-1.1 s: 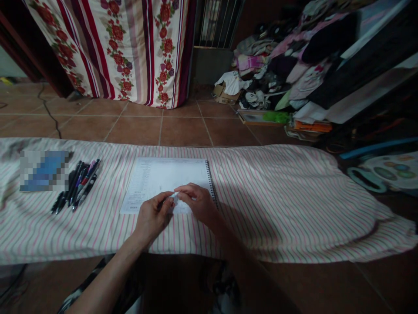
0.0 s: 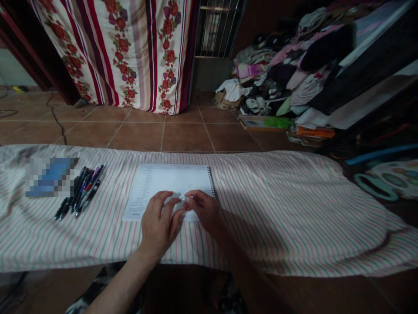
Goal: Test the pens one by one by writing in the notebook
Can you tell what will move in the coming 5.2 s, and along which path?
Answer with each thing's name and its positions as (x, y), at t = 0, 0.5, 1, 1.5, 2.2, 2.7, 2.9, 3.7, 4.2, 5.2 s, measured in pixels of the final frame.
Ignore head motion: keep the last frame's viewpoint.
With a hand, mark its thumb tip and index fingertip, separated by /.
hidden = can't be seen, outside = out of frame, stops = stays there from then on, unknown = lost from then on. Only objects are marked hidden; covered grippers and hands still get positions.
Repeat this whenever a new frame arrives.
light blue and green patterned pen: (178, 200) (174, 197) (169, 196) (165, 193) stops
left hand: (181, 212)/(181, 204) (180, 194)/(181, 196) (173, 197)/(174, 198) (170, 193)/(172, 195) (170, 192)/(170, 193) (169, 193)/(169, 195) (172, 192)/(171, 194) (171, 193)/(171, 198) (170, 192)/(170, 197) (168, 194)/(169, 197)
right hand: (187, 197)/(186, 197) (190, 193)/(189, 193) (188, 195)/(186, 197) (185, 192)/(183, 189) (185, 191)/(181, 195) (183, 194)/(181, 192) (185, 192)/(182, 198) (184, 193)/(183, 199) (183, 194)/(181, 190) (184, 196)/(180, 192)

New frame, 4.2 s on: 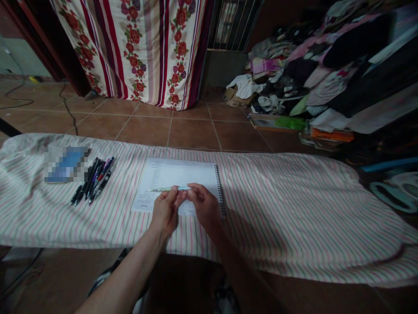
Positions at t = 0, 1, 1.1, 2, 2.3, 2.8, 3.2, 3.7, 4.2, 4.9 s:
left hand: (177, 187)/(178, 192) (175, 189)/(177, 192) (175, 191)/(178, 193) (182, 184)/(179, 191) (182, 186)/(182, 190) (183, 187)/(184, 189) (184, 188)/(185, 190) (186, 188)/(185, 190) stops
right hand: (191, 190)/(188, 186) (191, 192)/(187, 188) (192, 192)/(188, 190) (193, 191)/(191, 188) (193, 189)/(193, 188) (194, 190)/(193, 187) (196, 191)/(194, 190) stops

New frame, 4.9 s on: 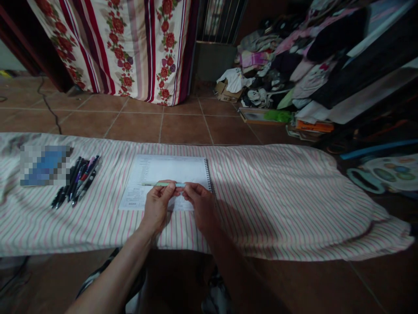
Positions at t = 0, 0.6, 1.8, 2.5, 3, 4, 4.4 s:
light blue and green patterned pen: (167, 185) (169, 183) (166, 187) (176, 189) (195, 186) (195, 194) (197, 200)
left hand: (176, 184)/(175, 183) (179, 183)/(178, 182) (179, 187)/(178, 184) (185, 187)/(188, 180) (188, 201)/(194, 182) (194, 219)/(199, 201) (201, 231)/(209, 216)
right hand: (185, 184)/(185, 186) (187, 182)/(186, 183) (186, 182)/(185, 185) (184, 186)/(182, 175) (198, 177)/(198, 168) (192, 183)/(188, 172) (186, 189)/(183, 178)

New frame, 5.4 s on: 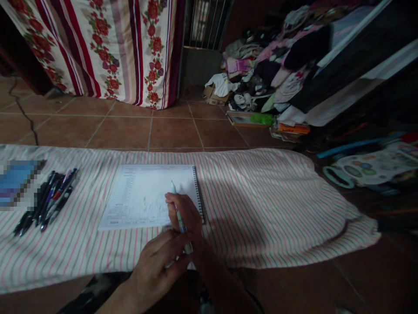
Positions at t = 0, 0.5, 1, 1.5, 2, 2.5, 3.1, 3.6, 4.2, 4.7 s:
left hand: (189, 255)/(195, 239) (193, 264)/(196, 234) (184, 257)/(190, 233) (183, 258)/(191, 235) (182, 255)/(191, 240) (184, 254)/(191, 238) (184, 258)/(192, 237) (183, 260)/(192, 239) (182, 259)/(193, 240) (187, 257)/(193, 234)

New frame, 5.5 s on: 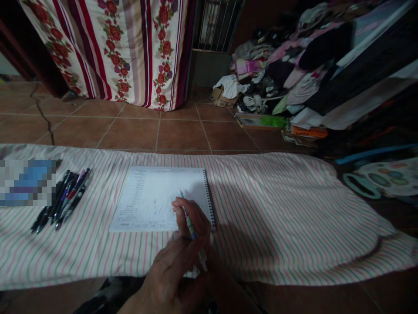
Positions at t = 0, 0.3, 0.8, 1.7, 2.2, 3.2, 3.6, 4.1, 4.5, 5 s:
light blue and green patterned pen: (192, 231) (192, 230) (190, 229) (194, 229) (192, 229) (193, 220) (193, 221) (198, 225) (202, 230) (204, 230)
left hand: (201, 269)/(206, 240) (198, 270)/(208, 243) (197, 264)/(207, 250) (203, 268)/(208, 243) (198, 267)/(207, 243) (207, 254)/(211, 227) (204, 262)/(208, 233) (203, 264)/(216, 237) (204, 270)/(216, 241) (213, 264)/(225, 247)

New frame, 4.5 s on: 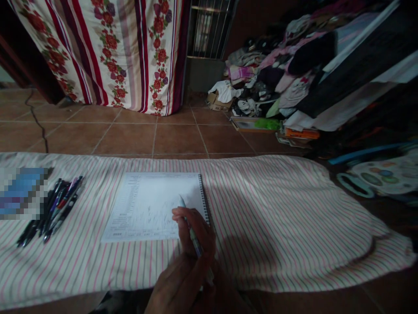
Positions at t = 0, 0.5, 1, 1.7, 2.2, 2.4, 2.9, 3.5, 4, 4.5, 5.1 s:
left hand: (198, 282)/(209, 251) (206, 275)/(217, 257) (207, 283)/(216, 257) (202, 274)/(202, 243) (195, 271)/(198, 246) (197, 269)/(200, 247) (195, 265)/(198, 240) (198, 268)/(202, 252) (205, 271)/(207, 253) (206, 273)/(207, 252) (209, 279)/(209, 247)
right hand: (181, 222)/(176, 214) (185, 221)/(178, 213) (184, 223)/(179, 215) (180, 218)/(177, 204) (177, 218)/(175, 205) (176, 218)/(173, 206) (177, 217)/(173, 205) (180, 220)/(173, 207) (181, 222)/(175, 209) stops

